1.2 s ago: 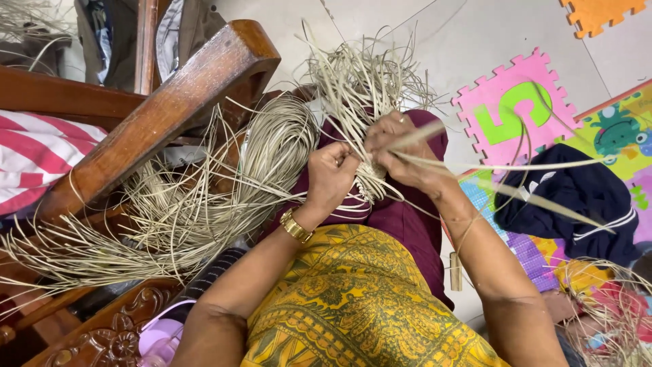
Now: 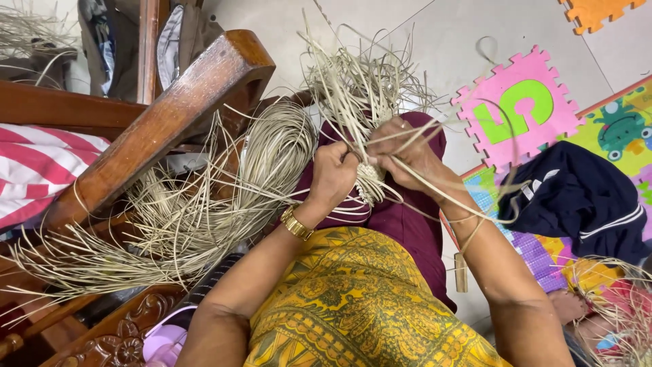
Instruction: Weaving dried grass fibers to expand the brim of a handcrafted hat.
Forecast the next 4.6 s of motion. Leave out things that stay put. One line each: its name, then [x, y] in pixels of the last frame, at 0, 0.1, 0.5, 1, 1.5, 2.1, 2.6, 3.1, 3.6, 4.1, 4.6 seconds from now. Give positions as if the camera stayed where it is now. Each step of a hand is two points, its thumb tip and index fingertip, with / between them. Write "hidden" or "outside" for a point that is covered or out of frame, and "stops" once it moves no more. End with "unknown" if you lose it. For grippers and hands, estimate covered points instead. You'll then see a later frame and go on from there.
partly woven grass hat: [367, 141] [369, 141] [372, 142] [374, 141] [375, 141] [375, 143] [378, 145] [380, 143] [380, 138] stops
left hand: [356, 157]/[366, 165] [358, 157]/[367, 165] [368, 152]/[375, 155] [367, 153]/[373, 157] [366, 154]/[370, 166] [361, 151]/[370, 158] [370, 153]/[369, 159] [368, 147]/[372, 144] [369, 142]/[372, 147] [364, 118]/[365, 115] [324, 112]/[315, 111]
right hand: [371, 156]/[366, 158] [375, 156]/[372, 159] [377, 144]/[372, 143] [376, 133]/[384, 142] [379, 156]/[376, 157] [382, 146]/[379, 150] [385, 145]/[380, 136] [488, 166]/[480, 154] [416, 133]/[456, 104] [362, 170]/[372, 160] [369, 169]/[370, 164]

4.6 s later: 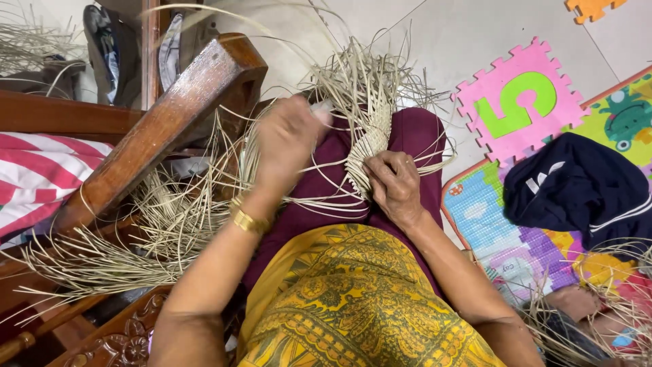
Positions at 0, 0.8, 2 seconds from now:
left hand: [316, 109]/[308, 109] [330, 161]/[338, 163] [342, 155]/[348, 162]

